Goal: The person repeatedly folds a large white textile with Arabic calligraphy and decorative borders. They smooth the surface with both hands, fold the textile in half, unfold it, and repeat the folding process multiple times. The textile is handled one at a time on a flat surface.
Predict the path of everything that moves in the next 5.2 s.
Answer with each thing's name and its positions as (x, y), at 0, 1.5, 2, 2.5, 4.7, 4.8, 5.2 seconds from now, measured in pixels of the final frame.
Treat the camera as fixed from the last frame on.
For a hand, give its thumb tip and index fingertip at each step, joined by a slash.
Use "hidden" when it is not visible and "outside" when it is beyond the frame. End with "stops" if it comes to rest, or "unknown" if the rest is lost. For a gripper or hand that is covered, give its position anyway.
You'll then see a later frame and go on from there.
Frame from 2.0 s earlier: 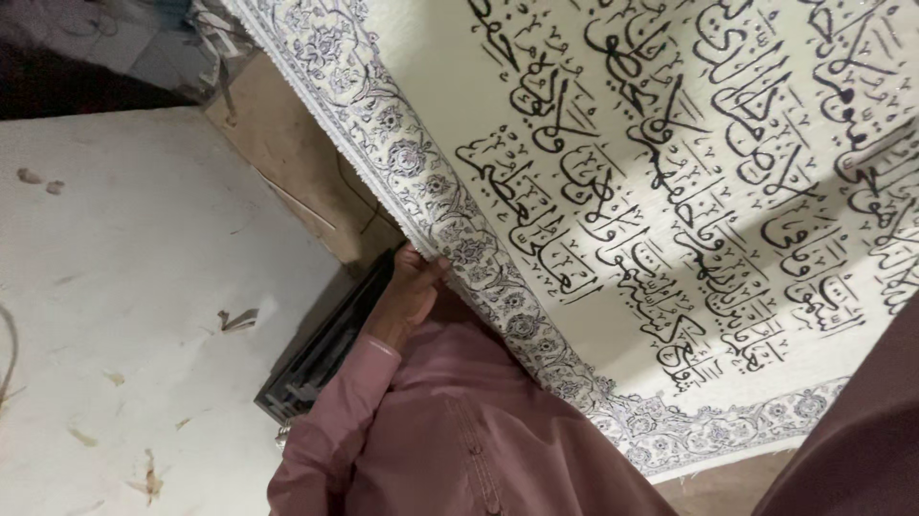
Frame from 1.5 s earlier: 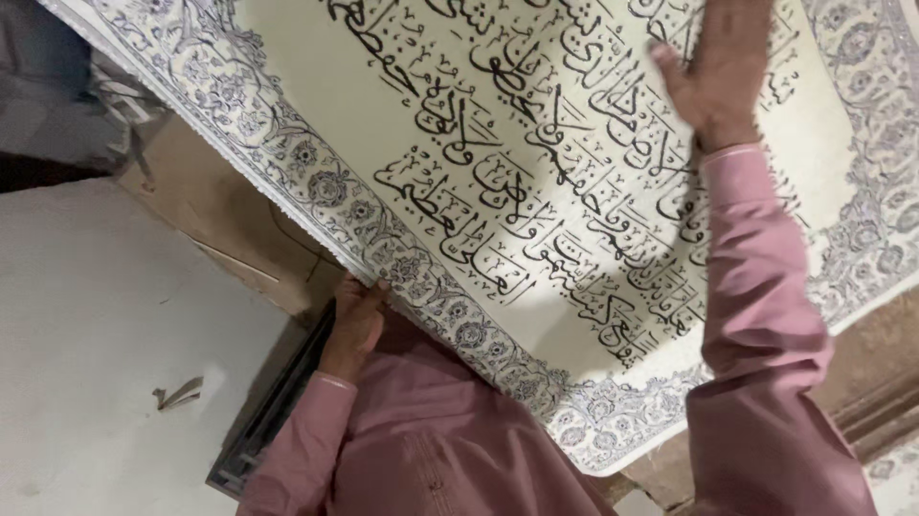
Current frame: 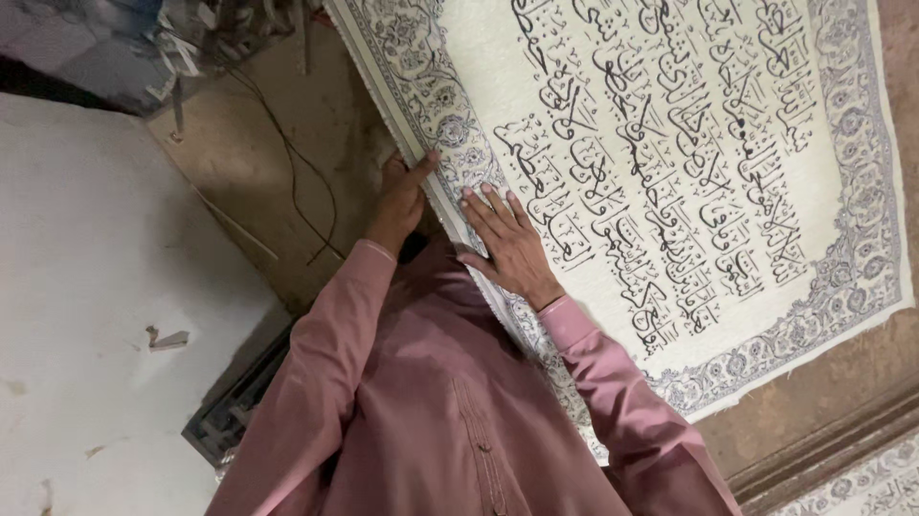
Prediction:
white textile with Arabic calligraphy and ornate border: (653, 107) (580, 129) (626, 118) (655, 89) (619, 120) (612, 117) (652, 112)
left hand: (437, 145)/(433, 131) (384, 217)/(384, 204) (396, 205)/(399, 190) (413, 203)/(411, 183) (405, 210)/(409, 204) (405, 208)/(409, 203) (425, 185)/(433, 184)

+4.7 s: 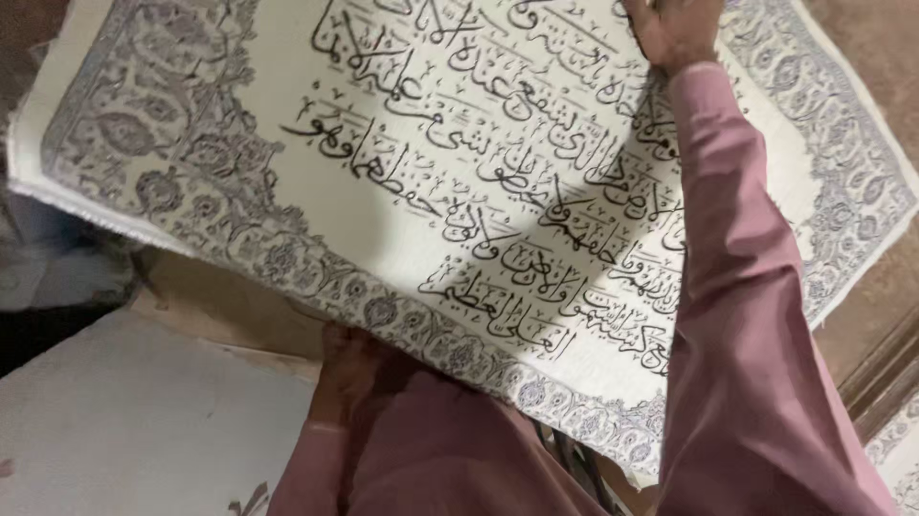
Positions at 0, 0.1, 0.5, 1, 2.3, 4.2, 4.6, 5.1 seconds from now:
white textile with Arabic calligraphy and ornate border: (538, 129) (531, 128) (562, 145) (547, 159) (528, 164) (576, 151) (515, 152) (517, 155)
left hand: (379, 323)/(381, 313) (379, 319)/(380, 308) (384, 302)/(391, 292) (387, 297)/(392, 289) (295, 248)/(281, 231) (320, 291)/(293, 262) (317, 284)/(322, 264) (322, 286)/(326, 272)

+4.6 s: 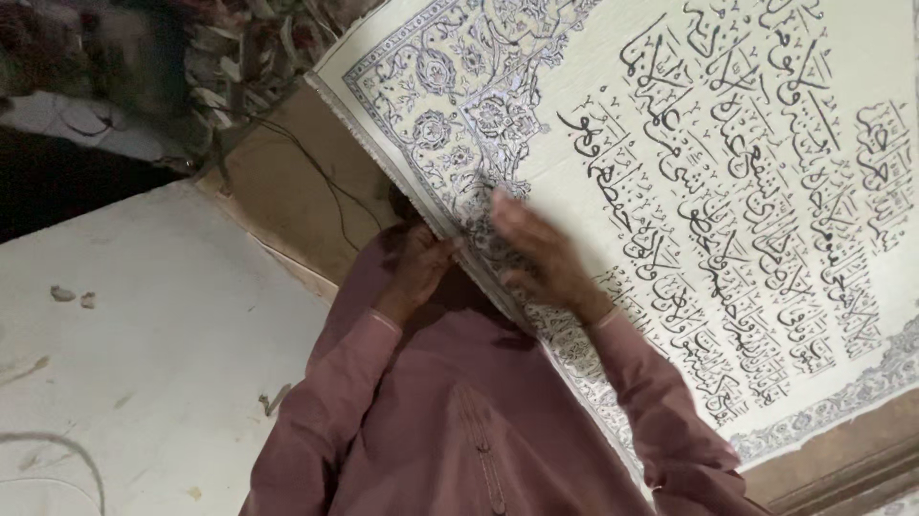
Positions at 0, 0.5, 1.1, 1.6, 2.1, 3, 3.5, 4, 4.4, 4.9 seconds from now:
white textile with Arabic calligraphy and ornate border: (725, 201) (717, 202) (719, 201) (721, 208) (731, 222) (731, 184) (711, 214) (750, 188) (731, 191) (737, 188)
left hand: (463, 238)/(467, 221) (468, 243)/(471, 230) (457, 208)/(472, 208) (442, 198)/(440, 174) (416, 136)/(413, 118) (377, 184)/(379, 175) (377, 198)/(374, 194) (400, 183)/(401, 168) (416, 170)/(417, 149) (417, 169)/(421, 155)
right hand: (502, 266)/(488, 211) (583, 144)/(630, 85) (436, 283)/(449, 215) (460, 239)/(470, 186) (430, 215)/(436, 145) outside unknown

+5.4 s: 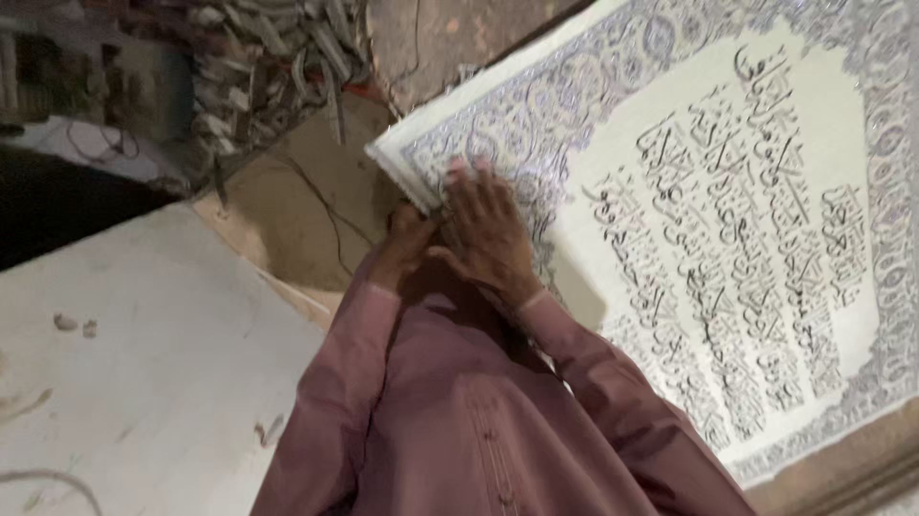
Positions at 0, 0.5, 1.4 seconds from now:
left hand: (450, 205)/(454, 188) (454, 203)/(458, 180) (456, 187)/(447, 185)
right hand: (435, 244)/(463, 169) (449, 177)/(486, 107) (461, 299)/(460, 240)

